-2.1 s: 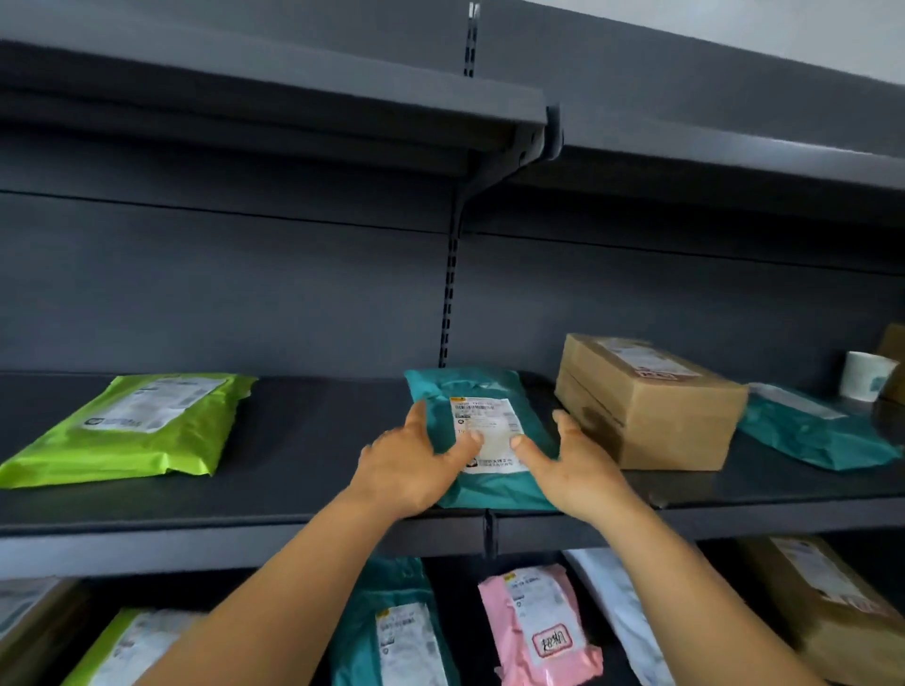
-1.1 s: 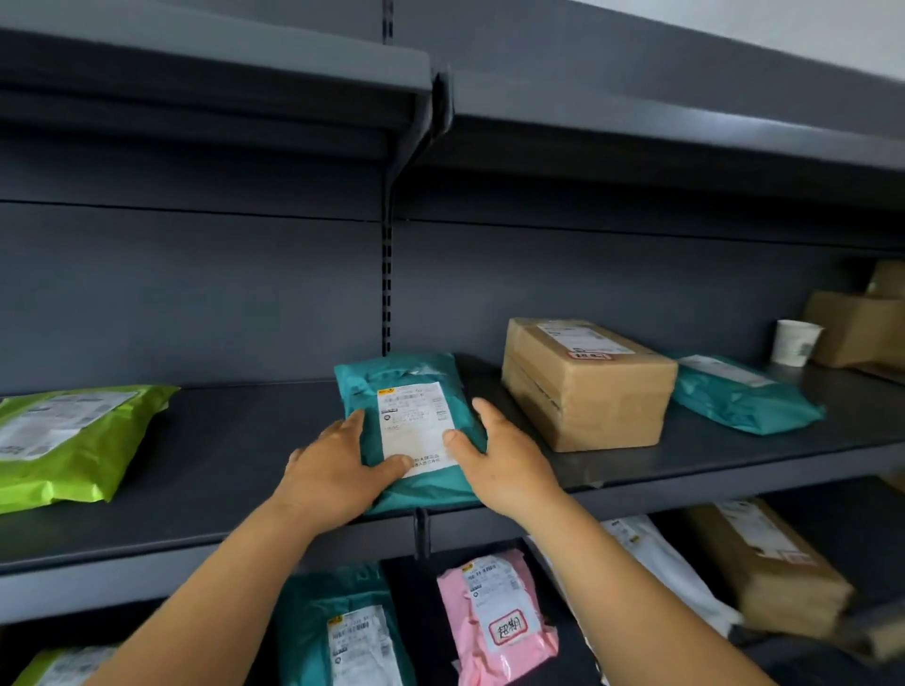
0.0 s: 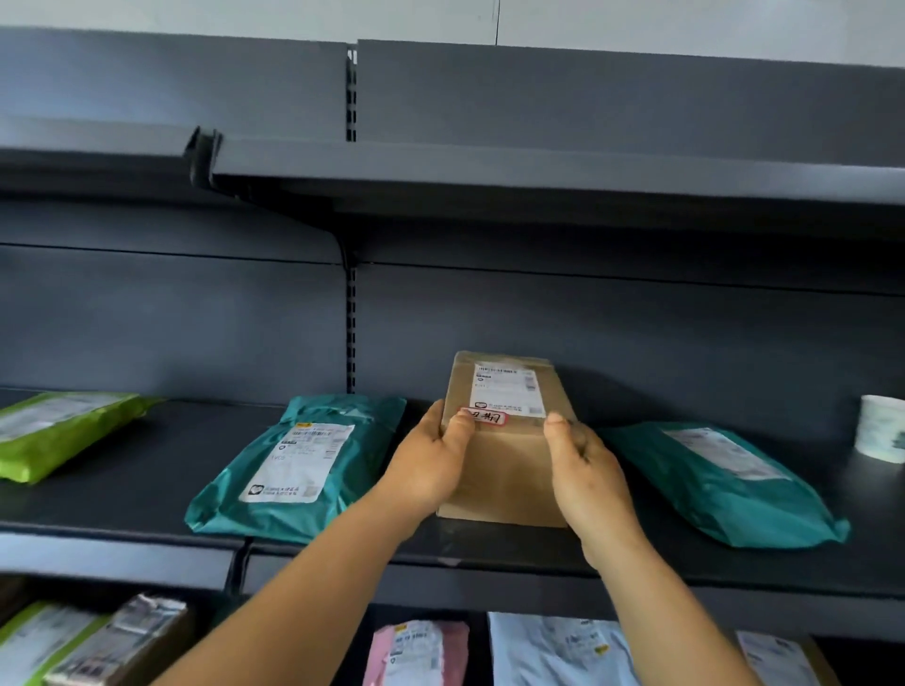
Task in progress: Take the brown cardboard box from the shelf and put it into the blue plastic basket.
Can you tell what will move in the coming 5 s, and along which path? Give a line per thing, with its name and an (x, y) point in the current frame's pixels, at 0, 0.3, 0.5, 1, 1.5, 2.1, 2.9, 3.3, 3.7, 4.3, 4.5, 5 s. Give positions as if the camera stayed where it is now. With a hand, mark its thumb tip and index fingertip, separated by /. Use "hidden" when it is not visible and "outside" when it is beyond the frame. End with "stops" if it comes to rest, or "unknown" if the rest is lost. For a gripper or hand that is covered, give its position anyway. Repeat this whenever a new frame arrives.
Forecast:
brown cardboard box with red-bordered sticker at the bottom: (505, 436) (491, 409) (438, 407) outside hidden hidden hidden hidden hidden hidden hidden hidden
left hand: (466, 402)/(461, 390) (445, 396)/(421, 369) (388, 394)/(368, 366) outside unknown
right hand: (556, 409)/(544, 420) (544, 401)/(537, 385) (497, 393)/(485, 382) (31, 500)/(61, 481) unknown

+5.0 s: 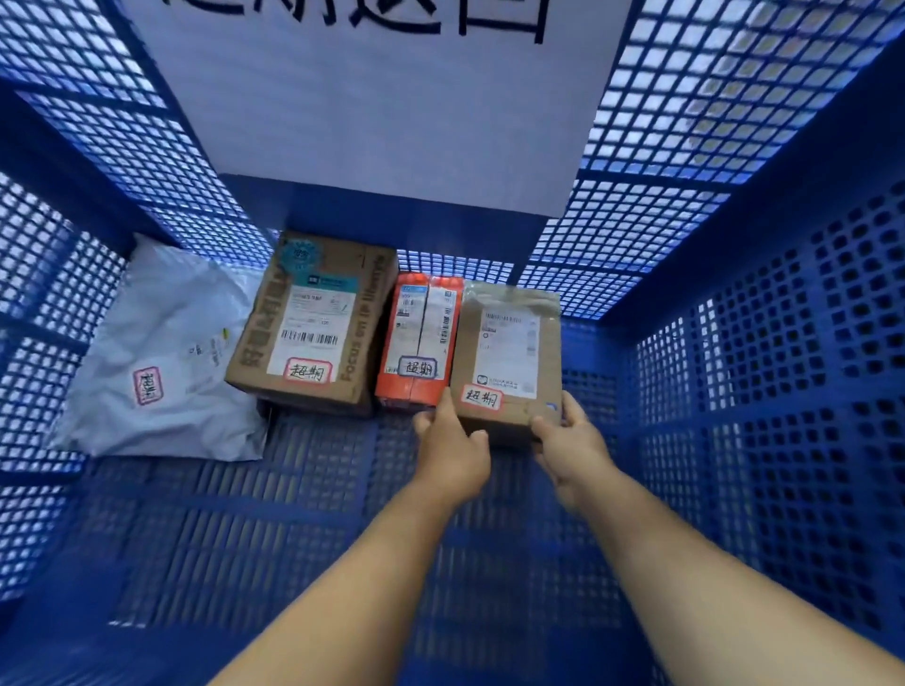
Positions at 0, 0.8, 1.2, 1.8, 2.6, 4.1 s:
brown cardboard box with red-bordered sticker at the bottom: (508, 358) (503, 335) stops
left hand: (478, 431)/(448, 381) (518, 458)/(490, 356) unknown
right hand: (529, 420)/(553, 387) (633, 427)/(669, 357) unknown

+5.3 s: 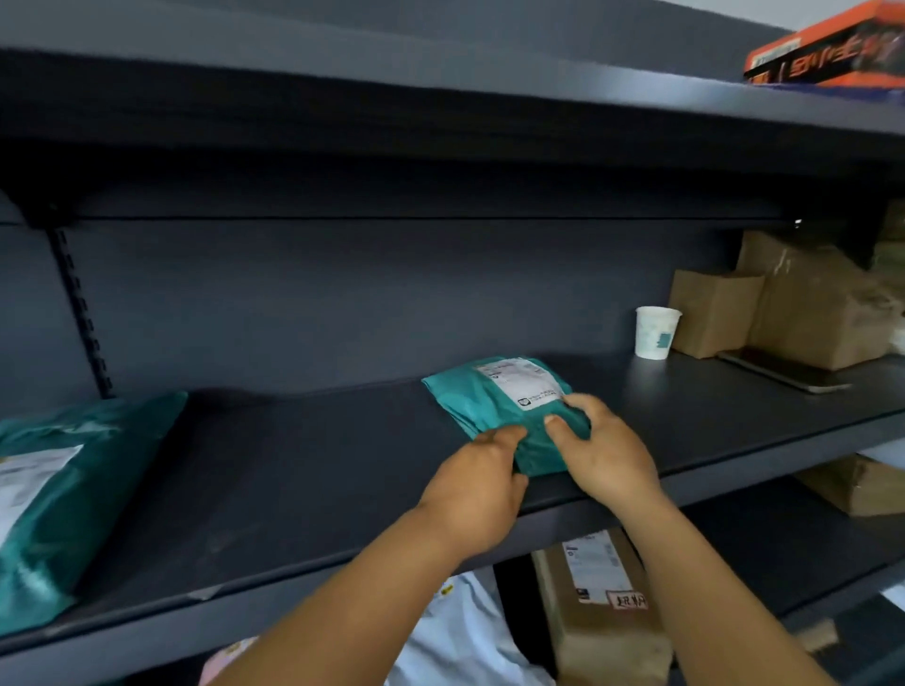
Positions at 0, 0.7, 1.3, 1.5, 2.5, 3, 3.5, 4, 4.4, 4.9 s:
left hand: (525, 468)/(525, 414) (505, 480)/(492, 419) outside unknown
right hand: (548, 414)/(562, 397) (543, 436)/(568, 402) outside outside unknown

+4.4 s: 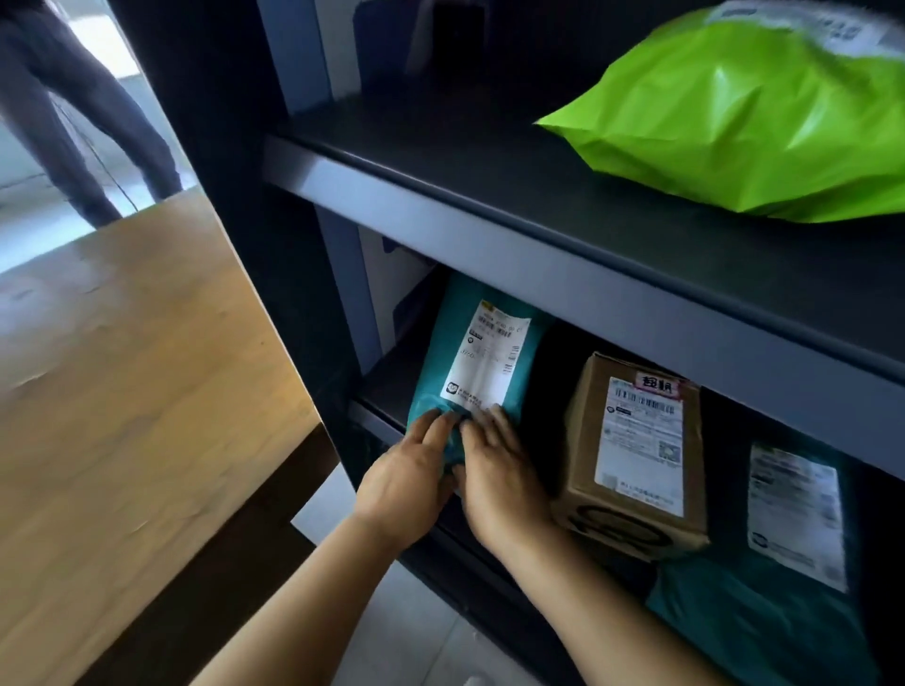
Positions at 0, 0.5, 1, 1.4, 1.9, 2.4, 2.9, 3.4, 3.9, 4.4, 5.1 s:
brown cardboard box printed with 10: (636, 453) (636, 453) (636, 453) (630, 451) (649, 496) outside outside outside outside outside outside
left hand: (462, 464)/(455, 400) (461, 455)/(455, 393) (591, 457)/(560, 377) (622, 478)/(565, 414) (634, 571)/(575, 470) outside outside unknown
right hand: (463, 448)/(459, 406) (464, 447)/(468, 393) (615, 453)/(682, 387) (653, 478)/(679, 473) (673, 568)/(724, 517) outside/(694, 679) outside unknown

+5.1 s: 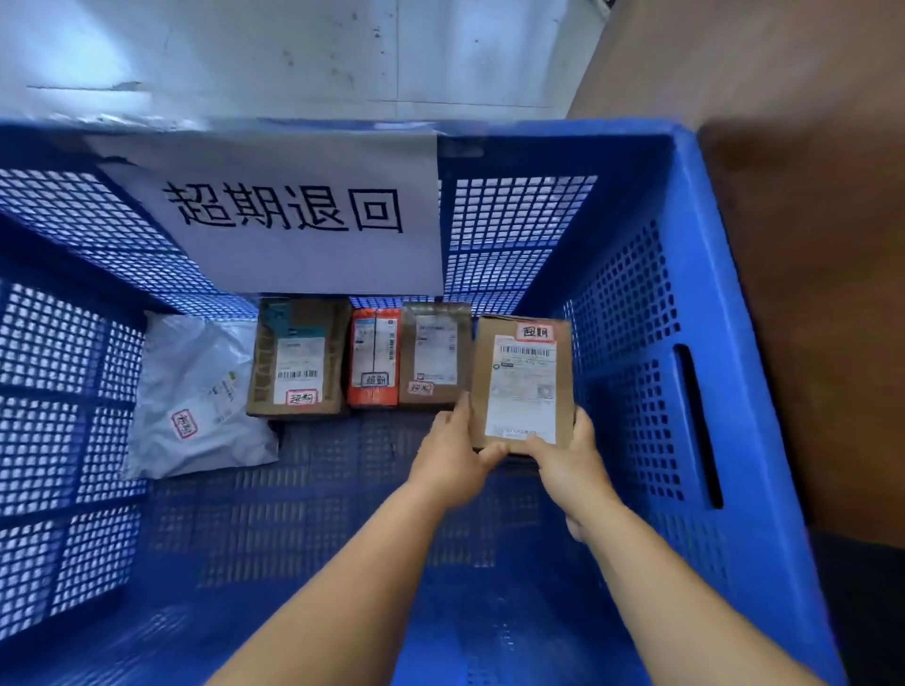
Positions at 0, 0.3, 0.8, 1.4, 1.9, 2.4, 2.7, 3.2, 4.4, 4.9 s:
brown cardboard box printed with 10: (522, 385) (523, 381) (508, 370) (512, 352) stops
left hand: (506, 441)/(477, 390) (494, 427)/(486, 388) (481, 430)/(479, 400) (444, 420)/(431, 377) (534, 468)/(499, 326) unknown
right hand: (528, 436)/(552, 404) (527, 421)/(543, 415) (524, 415)/(540, 405) (504, 411)/(536, 379) (654, 477)/(715, 363) unknown

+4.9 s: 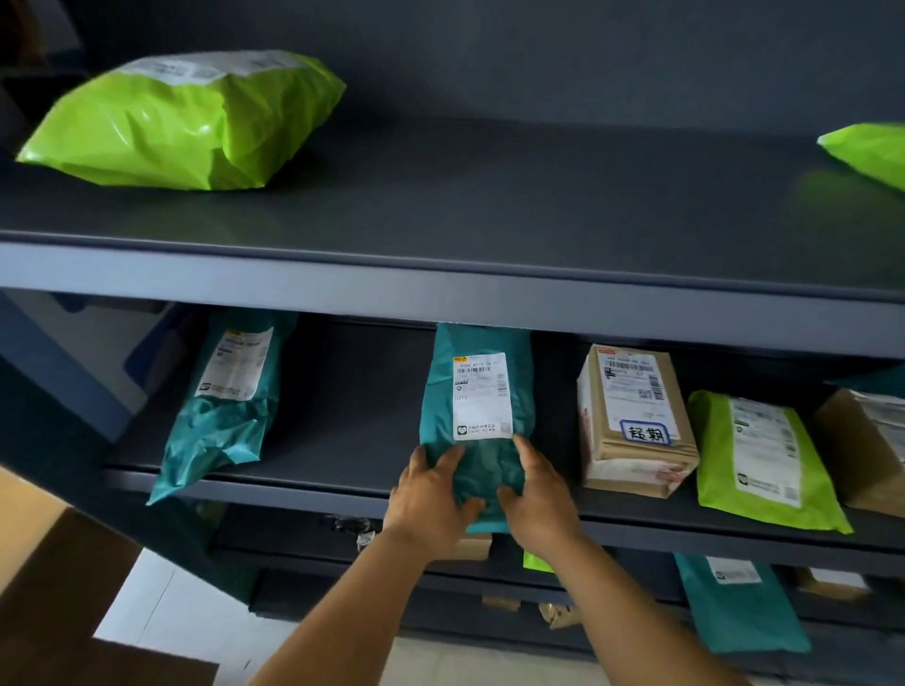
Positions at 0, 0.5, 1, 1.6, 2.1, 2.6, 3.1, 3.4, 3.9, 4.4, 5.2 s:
brown cardboard box with blue-bordered sticker: (635, 419) (635, 419) (633, 417) (617, 399) (514, 494) outside hidden hidden hidden hidden outside
left hand: (482, 496)/(460, 437) (483, 465)/(455, 410) (625, 434)/(581, 396) (626, 444)/(574, 411) (533, 614)/(471, 547) unknown
right hand: (499, 485)/(514, 430) (510, 463)/(525, 407) (663, 426)/(709, 396) (671, 428)/(672, 406) (591, 559)/(574, 495) unknown

